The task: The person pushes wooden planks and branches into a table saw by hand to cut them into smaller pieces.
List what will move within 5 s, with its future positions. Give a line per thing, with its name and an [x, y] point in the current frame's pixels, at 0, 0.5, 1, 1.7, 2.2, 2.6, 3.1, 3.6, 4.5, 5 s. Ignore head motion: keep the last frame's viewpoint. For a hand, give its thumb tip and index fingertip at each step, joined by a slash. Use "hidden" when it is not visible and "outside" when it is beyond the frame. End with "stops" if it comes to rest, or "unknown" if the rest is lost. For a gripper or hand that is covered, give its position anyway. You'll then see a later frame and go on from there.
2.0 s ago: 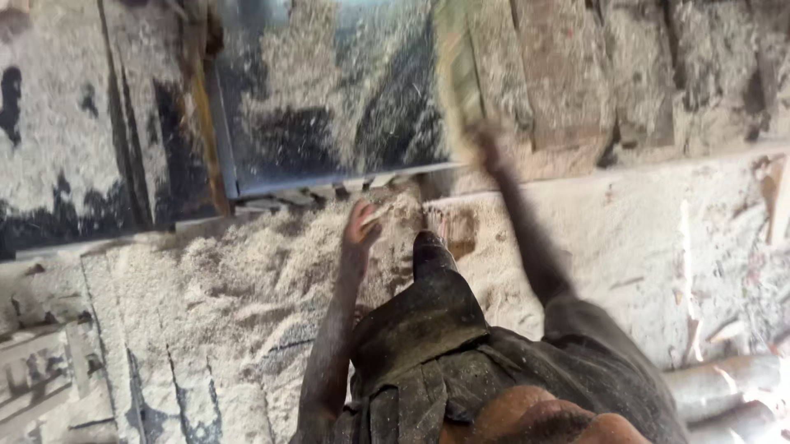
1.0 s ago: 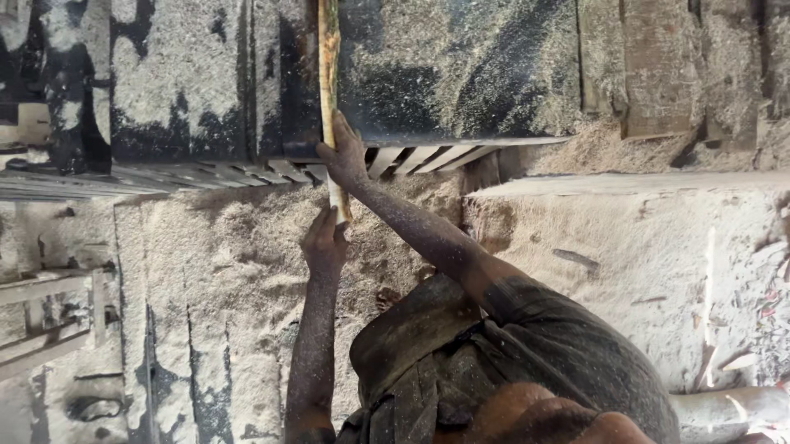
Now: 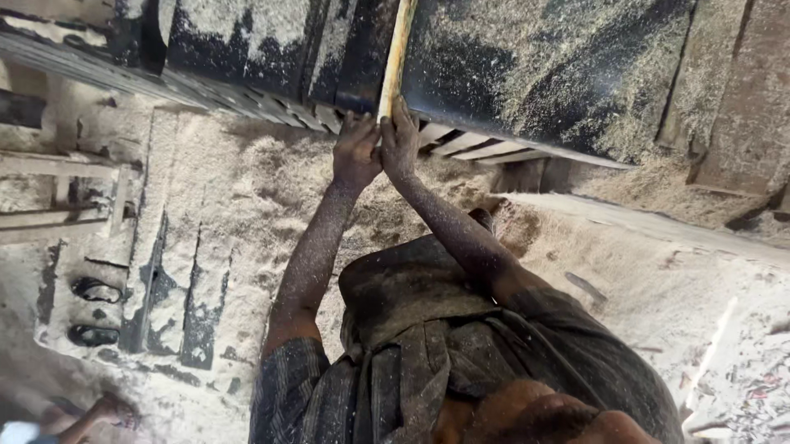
narrow yellowish slab with bark: [396, 55] [423, 20] [419, 6] outside outside outside hidden hidden hidden hidden
knotty bark slab with flared end: hidden hidden hidden hidden hidden [730, 34] [438, 150] [390, 38] outside outside
left hand: [387, 140]/[382, 124] [432, 114]/[392, 68] [430, 123]/[393, 75] [439, 28]/outside [382, 79]/[323, 40] [423, 121]/[414, 98] [409, 257]/[406, 229] [378, 144]/[351, 104] [375, 138]/[327, 107] [392, 215]/[362, 187]
right hand: [390, 121]/[398, 99] [396, 57]/[427, 41] [393, 73]/[413, 57] [439, 34]/[445, 24] unknown

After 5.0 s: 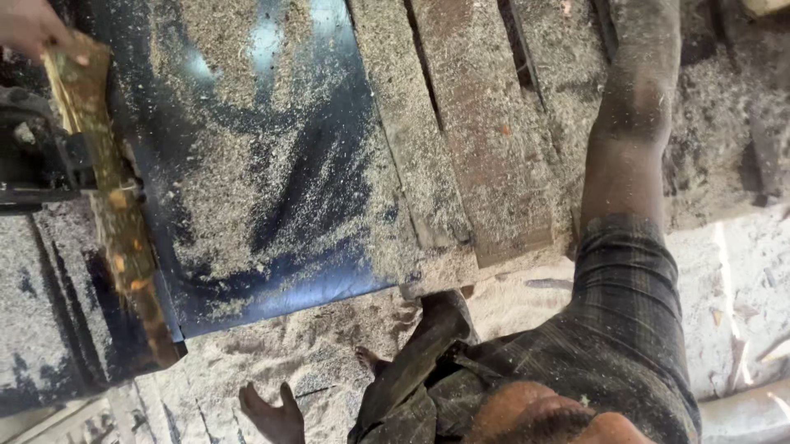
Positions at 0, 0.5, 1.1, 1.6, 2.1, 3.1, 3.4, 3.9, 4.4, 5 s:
pale yellow slab with bark edge: hidden [343, 252] [176, 368] [163, 312] [154, 256] [165, 236] hidden hidden hidden hidden
long brown wooden strip: hidden hidden hidden hidden hidden [317, 334] [281, 384] [240, 425] [199, 380] [168, 274]
left hand: [282, 381]/[243, 381] [345, 314]/[327, 292] [281, 381]/[241, 359] [233, 310]/[174, 302] [208, 251]/[142, 249] outside/[330, 441] outside outside outside [232, 301]/[184, 300]
right hand: [535, 34]/[548, 20] [376, 315]/[381, 283] [217, 345]/[211, 307] [174, 280]/[175, 255] [374, 156]/[394, 127] [334, 428]/[349, 362] [268, 432]/[290, 359] [236, 365]/[214, 332] [195, 340]/[205, 310] [200, 290]/[202, 265]

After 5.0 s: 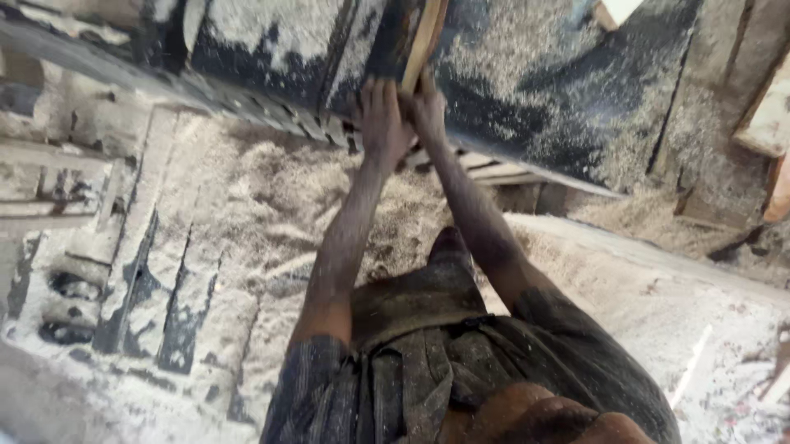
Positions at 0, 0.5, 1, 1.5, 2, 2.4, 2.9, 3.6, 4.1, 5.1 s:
long cream plank: [617, 11] outside [542, 114] [386, 193] [384, 164] [389, 145] [412, 41] [414, 32] hidden hidden
wide pale plank with orange patches: [768, 111] [768, 111] [768, 111] [768, 111] [768, 111] [768, 111] [768, 111] [679, 122] [454, 198] [375, 127]
left hand: [414, 118]/[391, 80] [401, 126]/[368, 83] [427, 210]/[431, 207] [350, 311]/[374, 322] [350, 309]/[343, 284] [363, 283]/[349, 255] [413, 101]/[369, 58] [492, 156]/[470, 123] [375, 303]/[389, 302] [355, 245]/[337, 224]
right hand: [400, 86]/[413, 66] outside [435, 236]/[448, 207] [354, 226]/[399, 187] [358, 206]/[391, 163] [380, 137]/[413, 115] [464, 111]/[492, 85] [586, 132]/[640, 124] [408, 226]/[473, 195] [357, 103]/[410, 66]

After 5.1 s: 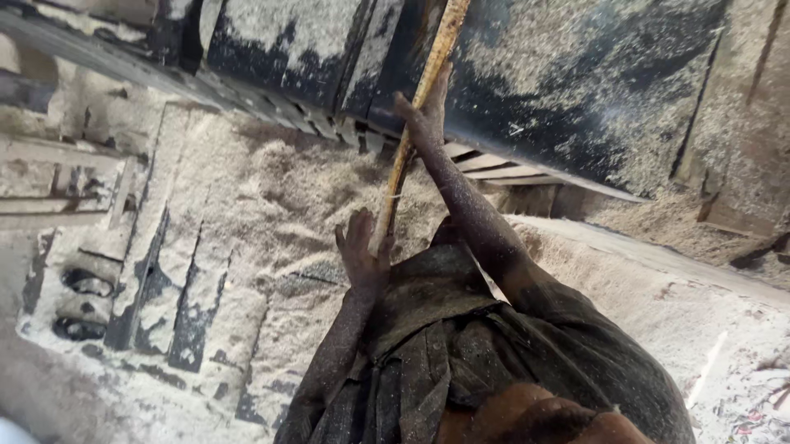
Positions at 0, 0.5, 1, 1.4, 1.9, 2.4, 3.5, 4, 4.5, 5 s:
wide pale plank with orange patches: [417, 117] [443, 15] [465, 11] hidden hidden hidden hidden hidden hidden hidden
long orange plank: outside outside outside [551, 153] [408, 194] [399, 122] outside outside hidden hidden
left hand: [389, 234]/[370, 212] [422, 51]/[392, 23] [430, 44]/[404, 23] [456, 236]/[446, 233] [350, 333]/[359, 347] [361, 270]/[348, 258] [420, 72]/[348, 47] [520, 146]/[467, 106] outside outside
right hand: [394, 93]/[449, 57] [571, 123]/[613, 102] [780, 187]/outside [473, 257]/[486, 230] [359, 267]/[406, 217] [393, 115]/[439, 68] unknown

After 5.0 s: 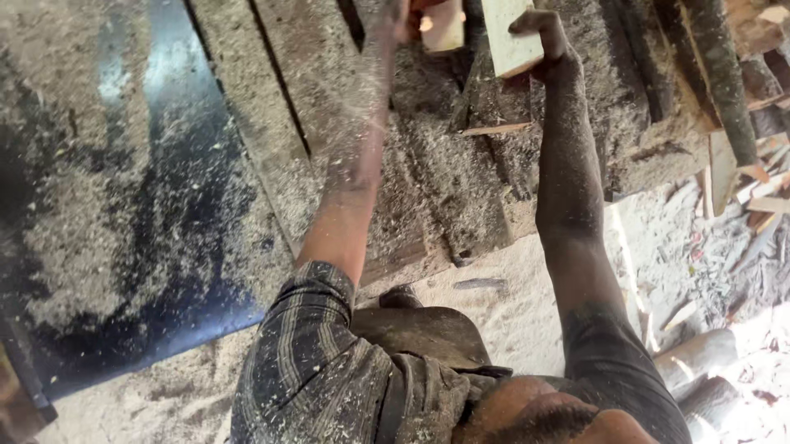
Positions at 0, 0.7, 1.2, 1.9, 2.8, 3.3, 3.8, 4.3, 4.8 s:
flat white board: [510, 35] [304, 200] [266, 213] [160, 293] [132, 202] hidden hidden hidden hidden
reddish slab with bark: [441, 25] [260, 183] [184, 213] [184, 213] [144, 190] [150, 271] [109, 307] [87, 247] [19, 236]
long curved tan slab: hidden [283, 190] [179, 211] stops
green bark strip: hidden [197, 183] hidden hidden hidden hidden hidden [93, 194] [93, 194]
left hand: [452, 32]/[442, 9] [279, 204]/[268, 176] [237, 256]/[211, 234] [222, 373]/[192, 367] [140, 216]/[133, 211] [242, 306]/[232, 285] [225, 358]/[179, 345] [156, 272]/[151, 265] [68, 216]/[99, 214]
right hand: [524, 36]/[513, 32] [304, 264]/[316, 196] [271, 240]/[254, 193] [199, 343]/[178, 294] [225, 211]/[200, 168] [229, 287]/[236, 257] [192, 320]/[186, 272] [158, 225]/[152, 212] [261, 201]/[276, 151]

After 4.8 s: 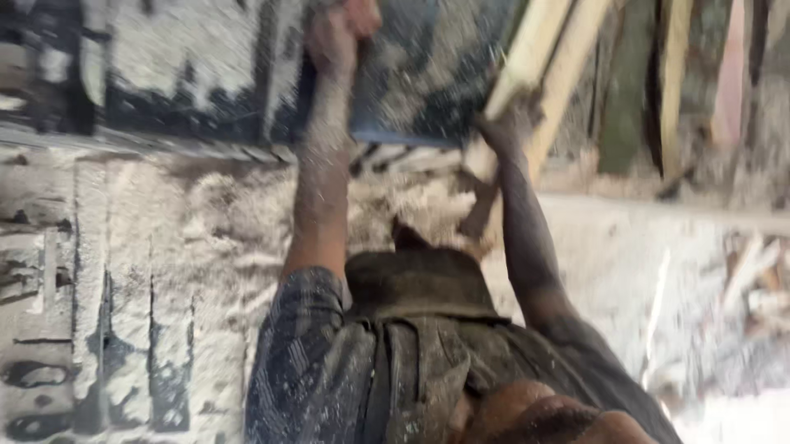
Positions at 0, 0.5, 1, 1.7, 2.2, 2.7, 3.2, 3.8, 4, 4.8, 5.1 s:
thick pale plank: [518, 80] [491, 81] [372, 133] [339, 44] outside hidden hidden hidden hidden hidden hidden
long curved tan slab: [562, 86] [562, 86] [562, 86] [562, 86] [562, 86] [562, 86] [562, 86] [562, 86] [562, 86] [426, 125] [368, 180]
green bark strip: [479, 27] [479, 27] [479, 27] [479, 27] [479, 27] [458, 72] [330, 75] outside outside hidden hidden
left hand: [333, 14]/[351, 32] [440, 149]/[440, 144] [356, 235]/[373, 225] [357, 146]/[348, 118] [347, 13]/outside [413, 146]/[402, 120] [349, 172]/[335, 153] [359, 55]/[317, 17] [360, 21]/outside [397, 242]/[386, 224] [321, 350]/[314, 324]
right hand: [473, 117]/[528, 81] [450, 123]/[496, 97] [361, 211]/[386, 168] [333, 75]/[357, 60] [401, 39]/[439, 7] [406, 129]/[451, 93] [324, 129]/[357, 98] [325, 14]/outside [413, 80]/[447, 33] [402, 199]/[433, 168] [341, 202]/[398, 166]

